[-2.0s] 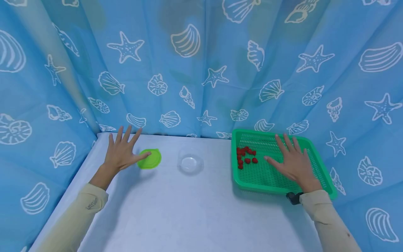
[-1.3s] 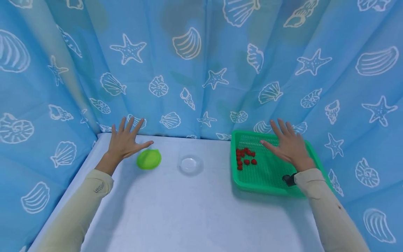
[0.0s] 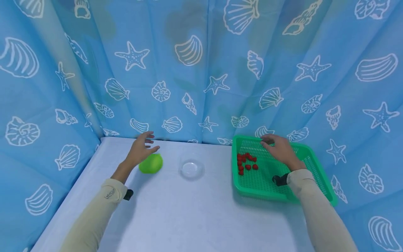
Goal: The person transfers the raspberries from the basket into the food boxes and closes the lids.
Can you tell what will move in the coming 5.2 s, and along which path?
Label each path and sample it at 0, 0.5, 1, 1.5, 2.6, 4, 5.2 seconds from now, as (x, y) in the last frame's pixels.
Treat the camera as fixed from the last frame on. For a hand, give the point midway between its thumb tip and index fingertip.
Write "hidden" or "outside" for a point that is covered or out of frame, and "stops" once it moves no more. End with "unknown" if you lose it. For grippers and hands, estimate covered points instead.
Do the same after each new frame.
red raspberry: (254, 160) (254, 160) (254, 160) (254, 159) (254, 158) (211, 130) (187, 157)
left hand: (162, 139) (179, 160) (187, 161) (189, 161) unknown
right hand: (261, 139) (255, 152) (257, 156) (255, 156) (255, 155) (215, 129) (191, 156)

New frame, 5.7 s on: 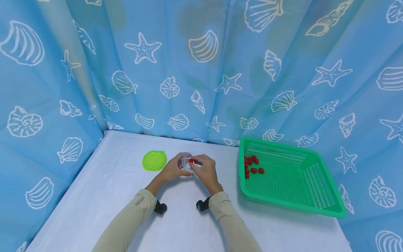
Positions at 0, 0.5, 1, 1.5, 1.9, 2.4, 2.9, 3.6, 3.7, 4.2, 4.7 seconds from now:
red raspberry: (256, 161) (256, 161) (256, 161) (256, 161) (256, 161) (257, 161) (257, 161) (258, 151) (257, 149) (254, 144) (242, 136)
right hand: (194, 159) (194, 159) (222, 131) (257, 138) (258, 154) (257, 158) (257, 160) (258, 150) (257, 148) (254, 144) (243, 137)

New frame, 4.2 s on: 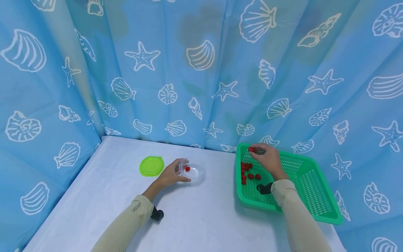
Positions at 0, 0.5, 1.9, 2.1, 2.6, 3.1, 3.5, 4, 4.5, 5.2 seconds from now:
red raspberry: (251, 149) (238, 142) (195, 166) (193, 170) (189, 170) (188, 169) (188, 174) stops
right hand: (251, 149) (240, 142) (197, 164) (195, 167) (190, 168) (189, 167) (193, 164) (233, 138) (254, 152) (252, 165)

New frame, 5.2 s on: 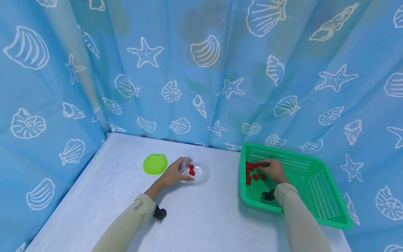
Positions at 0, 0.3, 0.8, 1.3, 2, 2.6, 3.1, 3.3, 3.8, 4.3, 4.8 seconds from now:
red raspberry: (255, 165) (255, 166) (255, 165) (256, 157) (245, 141) (215, 145) (201, 158) (198, 162) (192, 165) (189, 168) (188, 168)
right hand: (257, 164) (257, 164) (257, 164) (256, 157) (245, 141) (215, 145) (202, 156) (200, 159) (194, 163) (193, 164) (219, 138)

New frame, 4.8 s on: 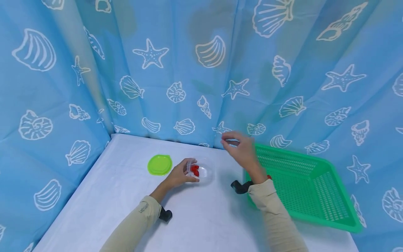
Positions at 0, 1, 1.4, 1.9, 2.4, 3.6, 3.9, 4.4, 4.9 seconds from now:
red raspberry: (256, 169) (256, 169) (256, 169) (257, 168) (256, 169) (262, 154) (256, 149) (235, 145) (213, 151)
right hand: (224, 139) (259, 162) (258, 165) (258, 165) (258, 166) (261, 153) (256, 148) (237, 144) (215, 150)

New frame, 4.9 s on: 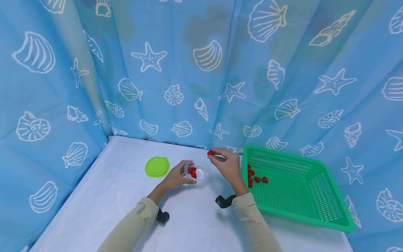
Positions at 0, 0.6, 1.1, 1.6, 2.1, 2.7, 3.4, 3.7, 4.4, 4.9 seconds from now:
red raspberry: (210, 153) (198, 166) (192, 169) (191, 169) (191, 169) (191, 173) stops
right hand: (212, 152) (199, 164) (194, 167) (191, 167) (191, 168) (219, 143) (250, 158) (252, 166) stops

